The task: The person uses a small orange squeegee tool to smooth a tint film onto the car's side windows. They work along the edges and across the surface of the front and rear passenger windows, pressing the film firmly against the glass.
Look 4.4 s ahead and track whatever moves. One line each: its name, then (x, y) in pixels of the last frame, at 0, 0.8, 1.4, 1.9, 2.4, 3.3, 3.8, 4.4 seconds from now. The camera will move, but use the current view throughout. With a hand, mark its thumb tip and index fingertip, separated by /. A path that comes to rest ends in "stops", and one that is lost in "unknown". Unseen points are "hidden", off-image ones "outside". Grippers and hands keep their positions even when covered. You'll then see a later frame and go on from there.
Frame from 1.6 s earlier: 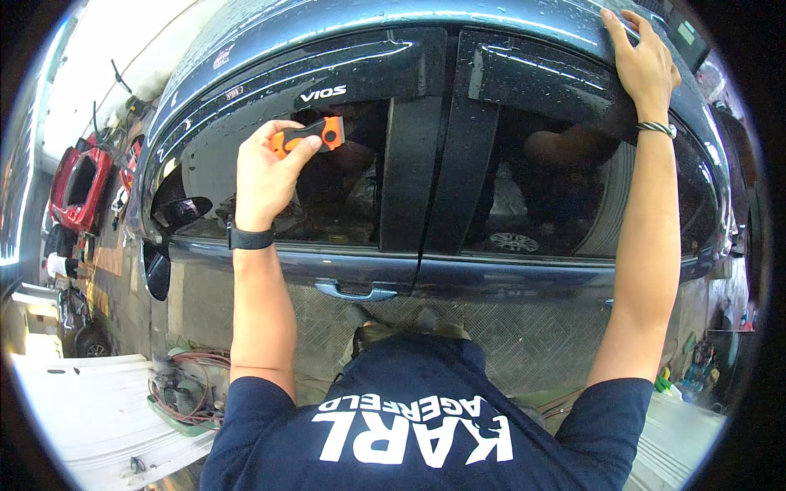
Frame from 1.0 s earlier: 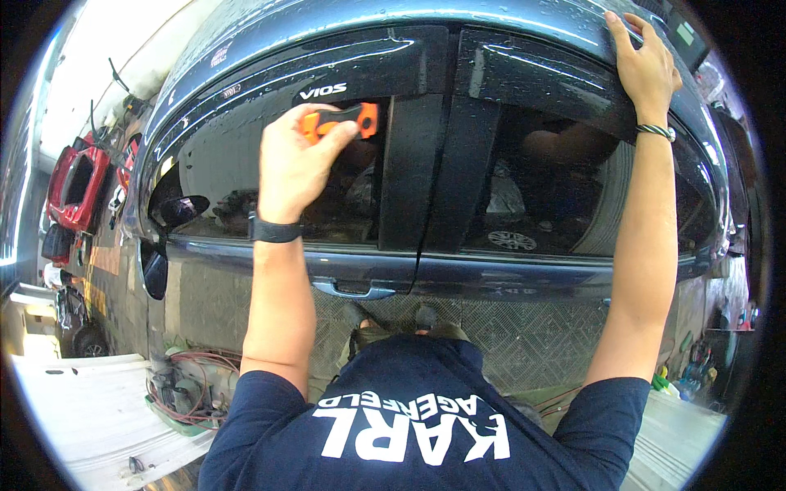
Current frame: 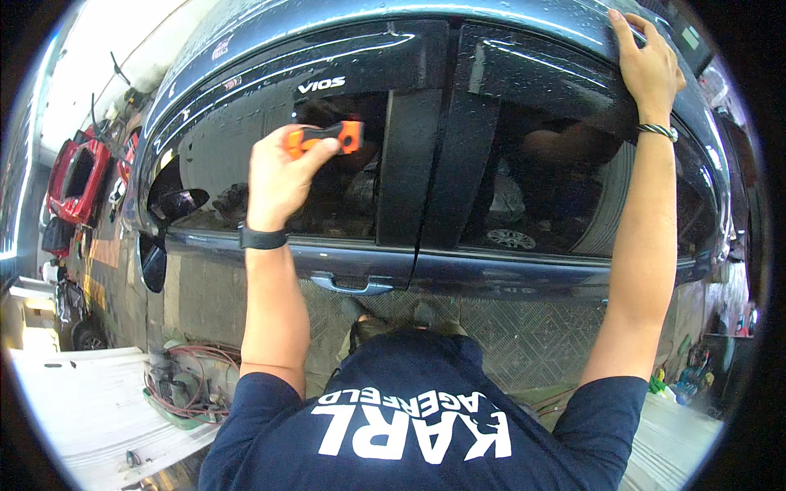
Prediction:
orange and black scraper tool: (324, 137) (357, 186) (356, 206) (350, 224) (362, 235) (345, 236) (325, 232) (258, 230)
left hand: (340, 142)/(327, 137) (361, 192)/(349, 186) (361, 212)/(350, 207) (356, 229)/(345, 225) (365, 241)/(354, 235) (347, 242)/(337, 236) (327, 238)/(319, 232) (258, 235)/(254, 231)

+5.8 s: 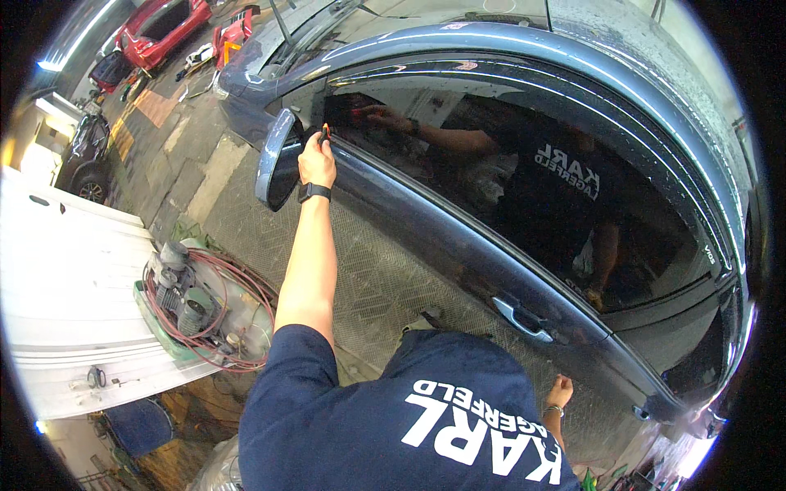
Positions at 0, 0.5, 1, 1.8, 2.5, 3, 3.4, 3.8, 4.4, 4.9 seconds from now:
orange and black scraper tool: (325, 134) (351, 138) (480, 207) (605, 393) (657, 386) (685, 348) (645, 359) (635, 351) (628, 346) (627, 345)
left hand: (325, 141)/(319, 133) (359, 143)/(346, 136) (482, 218)/(472, 203) (604, 393)/(604, 389) (651, 389)/(660, 363) (725, 134)/(713, 88) (724, 149)/(716, 105) (733, 164)/(721, 129) (739, 179)/(726, 152) (740, 184)/(729, 158)
right hand: (558, 374)/(556, 378) (546, 385)/(544, 388) (549, 395)/(547, 399) (535, 435)/(528, 434) (653, 394)/(654, 387) (684, 354)/(684, 347) (646, 363)/(645, 360) (635, 357)/(635, 351) (627, 351)/(628, 349) (627, 349)/(629, 347)

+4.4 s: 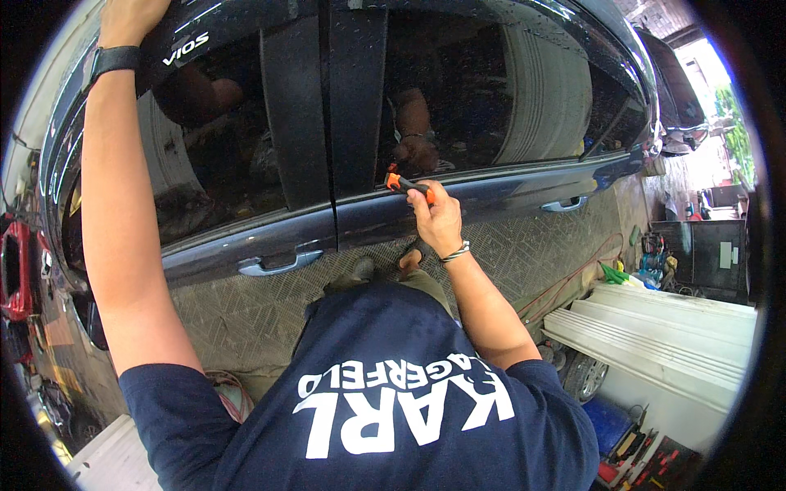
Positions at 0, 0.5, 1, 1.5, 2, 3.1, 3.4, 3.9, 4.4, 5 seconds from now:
orange and black scraper tool: (409, 187) (402, 187) (413, 187) (401, 188) (428, 180) (404, 179) (396, 176) (421, 170) (457, 165) (400, 168)
right hand: (411, 192)/(415, 188) (405, 192)/(411, 187) (414, 191)/(419, 186) (404, 192)/(410, 187) (429, 185)/(433, 182) (407, 184)/(412, 179) (404, 180)/(410, 173) (423, 175)/(428, 170) (454, 169)/(458, 168) (405, 170)/(412, 164)

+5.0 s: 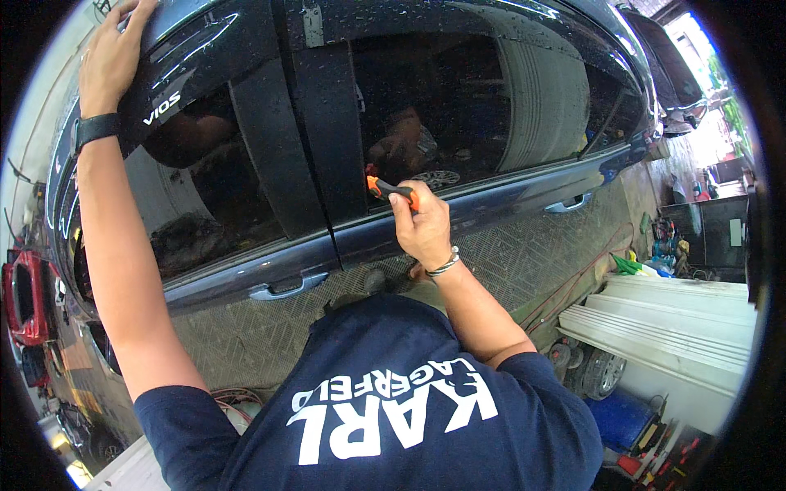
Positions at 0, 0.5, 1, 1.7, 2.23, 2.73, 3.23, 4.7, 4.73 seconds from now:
orange and black scraper tool: (392, 191) (424, 177) (454, 168) (427, 168) (448, 157) (428, 147) (416, 149) (476, 129) (472, 128)
left hand: (144, 5)/(134, 3) (145, 7)/(136, 4) (144, 7)/(132, 8) (146, 8)/(127, 9) outside/(125, 15) outside/(146, 3) stops
right hand: (397, 193)/(404, 186) (425, 182)/(431, 178) (449, 173)/(452, 171) (427, 172)/(432, 169) (442, 162)/(446, 159) (436, 149)/(439, 149) (426, 148)/(431, 144) (476, 133)/(475, 133) (468, 133)/(468, 133)

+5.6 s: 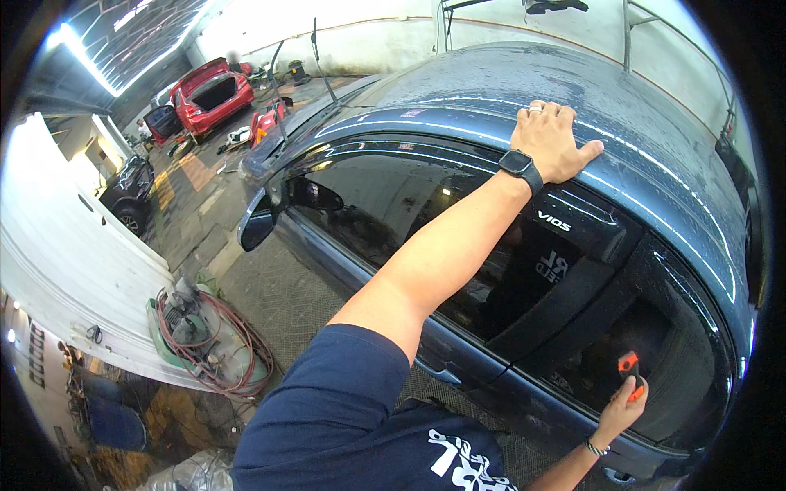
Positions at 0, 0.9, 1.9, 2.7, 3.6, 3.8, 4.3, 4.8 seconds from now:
orange and black scraper tool: (632, 376) (638, 371) (625, 355) (638, 352) (628, 329) (657, 343) (658, 335) (647, 323)
left hand: (596, 148)/(565, 115) (597, 148)/(567, 116) (595, 148)/(566, 118) (578, 133)/(548, 102) (581, 134)/(557, 105) stops
right hand: (629, 377)/(627, 378) (637, 371)/(634, 371) (629, 357)/(629, 358) (637, 353)/(636, 354) (637, 335)/(638, 338) (655, 343)/(654, 345) (653, 331)/(653, 333) (650, 325)/(646, 325)

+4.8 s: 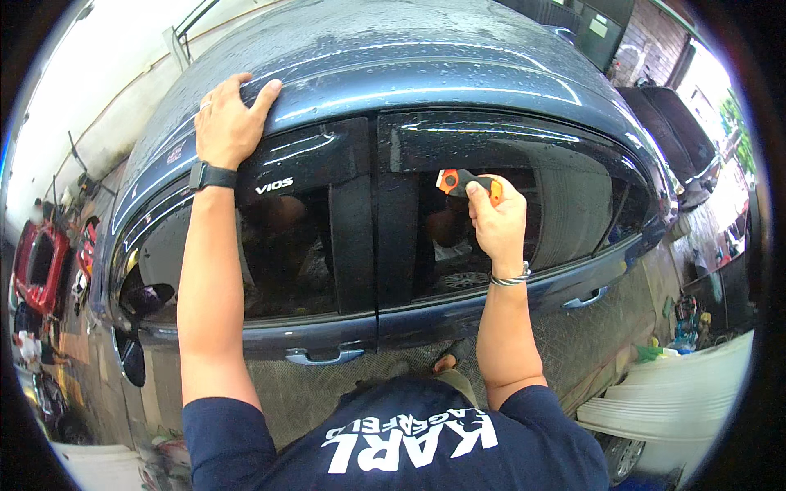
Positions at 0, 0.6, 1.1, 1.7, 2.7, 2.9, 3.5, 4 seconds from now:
orange and black scraper tool: (469, 185) (487, 184) (516, 222) (475, 264) (462, 285) (451, 290) (436, 288) (424, 302)
left hand: (274, 86)/(243, 78) (296, 82)/(261, 76) unknown
right hand: (472, 186)/(471, 188) (487, 184)/(486, 186) (521, 220)/(515, 215) (483, 257)/(477, 258) (467, 286)/(469, 278) (452, 293)/(452, 286) (439, 294)/(435, 286) (429, 304)/(425, 296)

